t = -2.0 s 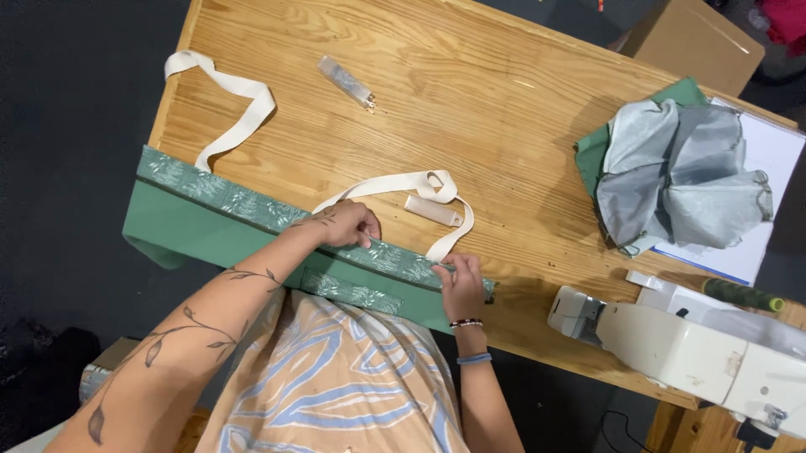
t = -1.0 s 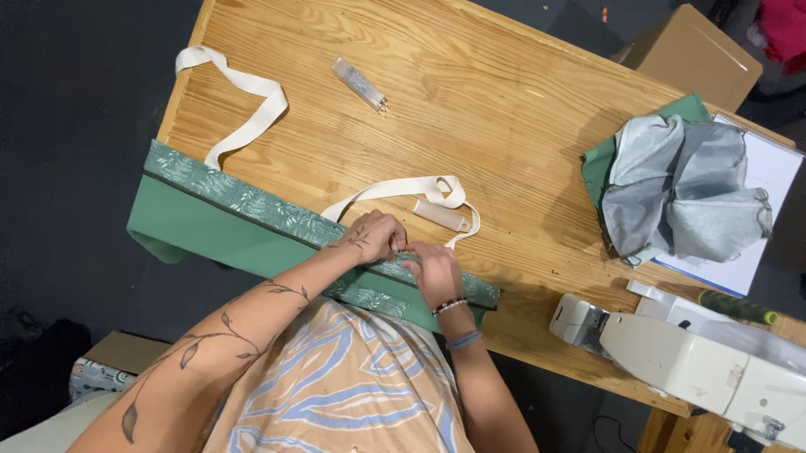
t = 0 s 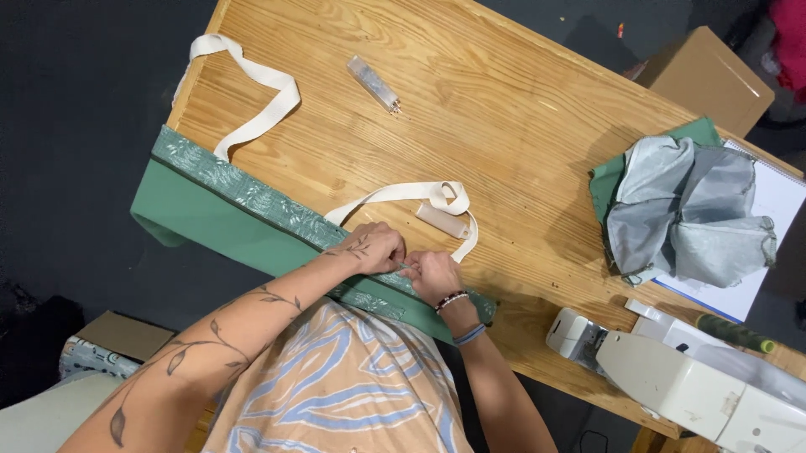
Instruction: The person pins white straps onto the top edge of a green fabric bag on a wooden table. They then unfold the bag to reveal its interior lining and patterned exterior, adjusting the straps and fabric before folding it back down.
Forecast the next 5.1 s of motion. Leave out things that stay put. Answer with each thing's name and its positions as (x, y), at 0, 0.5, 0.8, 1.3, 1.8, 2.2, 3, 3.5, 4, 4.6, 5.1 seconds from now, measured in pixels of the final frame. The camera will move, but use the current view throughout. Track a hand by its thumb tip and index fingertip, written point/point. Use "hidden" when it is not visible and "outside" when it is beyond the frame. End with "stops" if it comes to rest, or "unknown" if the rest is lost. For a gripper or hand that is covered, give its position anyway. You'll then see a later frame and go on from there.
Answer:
left hand: (394, 267)/(395, 267) (406, 255)/(408, 250) (408, 251)/(403, 250) (408, 245)/(395, 246) (406, 245)/(391, 236) (407, 245)/(389, 235) (402, 252)/(396, 253) (403, 251)/(397, 259) (404, 251)/(407, 257) (399, 251)/(407, 254) (351, 232)/(368, 231)
right hand: (404, 272)/(406, 269) (418, 258)/(419, 254) (426, 248)/(428, 243) (414, 261)/(419, 260) (409, 123)/(411, 113) (438, 141)/(437, 146) (419, 265)/(421, 264) (418, 261)/(419, 261) (417, 260)/(417, 261) (408, 264)/(433, 256) (425, 269)/(434, 261)

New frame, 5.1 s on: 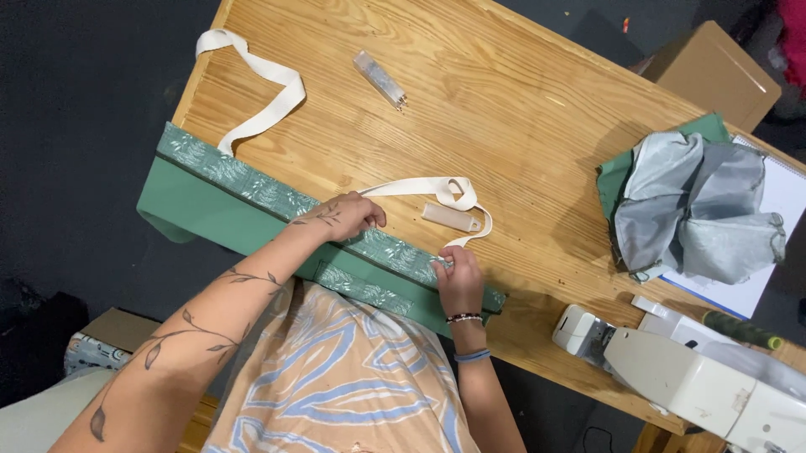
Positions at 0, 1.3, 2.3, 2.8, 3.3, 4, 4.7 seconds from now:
green fabric bag with white straps: (315, 252) (329, 254) (297, 243) (287, 236) (282, 232) (279, 240) (278, 239)
left hand: (359, 228)/(376, 227) (341, 251)/(314, 208) (264, 180)/(265, 171) (250, 180)/(257, 177) (249, 176)/(252, 179) (243, 179)/(248, 178) (229, 170)/(244, 171)
right hand: (434, 265)/(442, 257) (525, 302)/(527, 300) (340, 228)/(354, 215) (391, 114)/(396, 106) (344, 161)/(346, 162) (268, 188)/(270, 185) (263, 186)/(264, 184)

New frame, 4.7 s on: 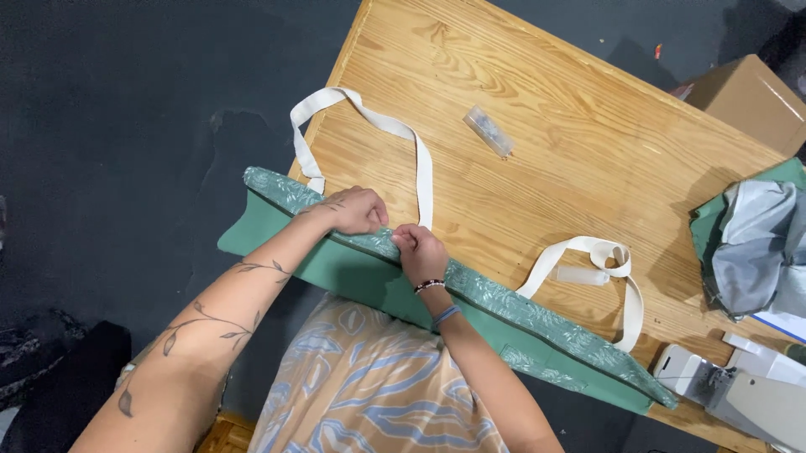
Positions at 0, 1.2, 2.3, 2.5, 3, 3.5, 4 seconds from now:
left hand: (373, 228)/(381, 227) (344, 214)/(351, 209) (332, 217)/(335, 213) (332, 220)/(333, 217) (331, 220)/(335, 216) (335, 217)/(338, 215) (337, 218)/(332, 205)
right hand: (394, 239)/(395, 236) (391, 246)/(405, 239) (367, 229)/(371, 224) (367, 230)/(372, 224) (368, 232)/(372, 226) (365, 233)/(371, 220) (375, 229)/(374, 219)

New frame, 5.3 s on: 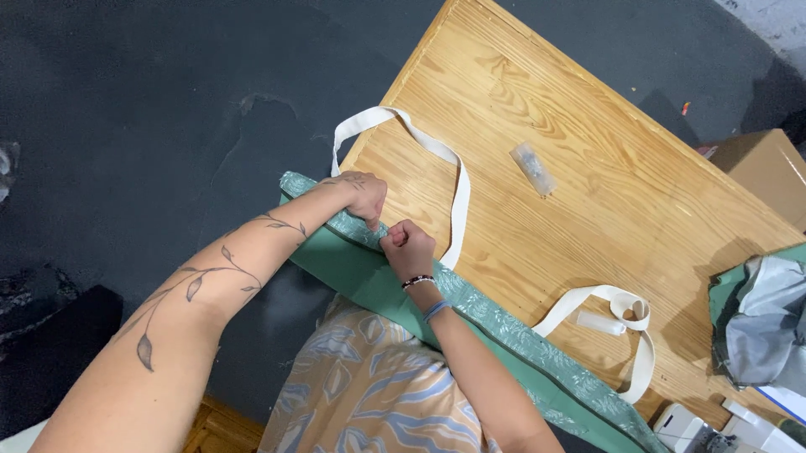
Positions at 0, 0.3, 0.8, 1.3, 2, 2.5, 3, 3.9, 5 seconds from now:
green fabric bag with white straps: (441, 317) (442, 316) (443, 315) (440, 316) (441, 310) (449, 330) (456, 319) (471, 337) (515, 281)
left hand: (376, 233)/(375, 219) (377, 236)/(376, 220) (368, 224)/(379, 226) (369, 224)/(383, 225) (385, 236)/(397, 224) (368, 263)/(376, 245) (386, 297)/(390, 279) (396, 350)/(405, 327) (550, 187)/(565, 172)
right hand: (390, 240)/(391, 237) (388, 239)/(388, 235) (388, 235)/(387, 233) (381, 233)/(404, 230) (488, 295)/(489, 292) (510, 349)/(521, 337) (522, 384)/(549, 372) (525, 352)/(560, 342) (574, 197)/(592, 189)

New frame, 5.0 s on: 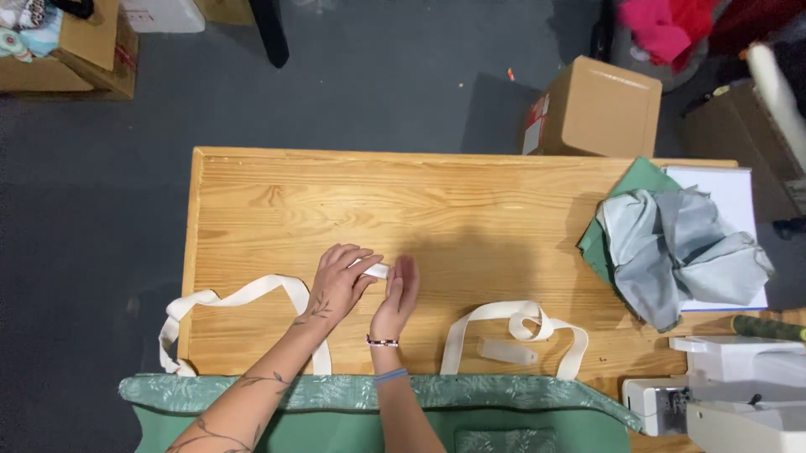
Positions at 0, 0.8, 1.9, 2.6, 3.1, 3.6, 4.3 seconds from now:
green fabric bag with white straps: (371, 415) (371, 415) (378, 428) (370, 427) (352, 424) (354, 406) (349, 406)
clear plastic case of pins: (370, 268) (395, 261) (640, 319) stops
translucent plastic case lid: (508, 352) (508, 352) (508, 352) (599, 329) (607, 338) stops
left hand: (377, 281)/(380, 260) (414, 273)/(409, 245) outside/(252, 439) outside (277, 415)/(226, 387) (392, 396)/(377, 362) (257, 374)/(253, 362)
right hand: (399, 279)/(413, 259) (426, 278)/(445, 244) (542, 353)/(540, 349) (597, 358)/(623, 346) (525, 364)/(528, 355) (324, 333)/(335, 306) (243, 378)/(268, 357)

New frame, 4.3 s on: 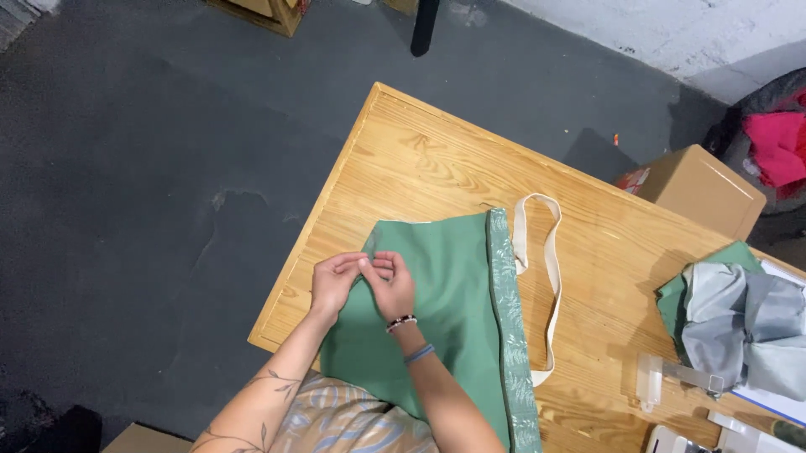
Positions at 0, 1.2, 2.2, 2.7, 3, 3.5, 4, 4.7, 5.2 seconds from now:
green fabric bag with white straps: (435, 315) (456, 366) outside (487, 249) (496, 236) (517, 342) (482, 317) (504, 343) (489, 273)
left hand: (364, 263)/(364, 253) (401, 330)/(373, 265) (190, 275)/(201, 261) unknown
right hand: (361, 258)/(376, 255) (477, 328)/(466, 310) unknown

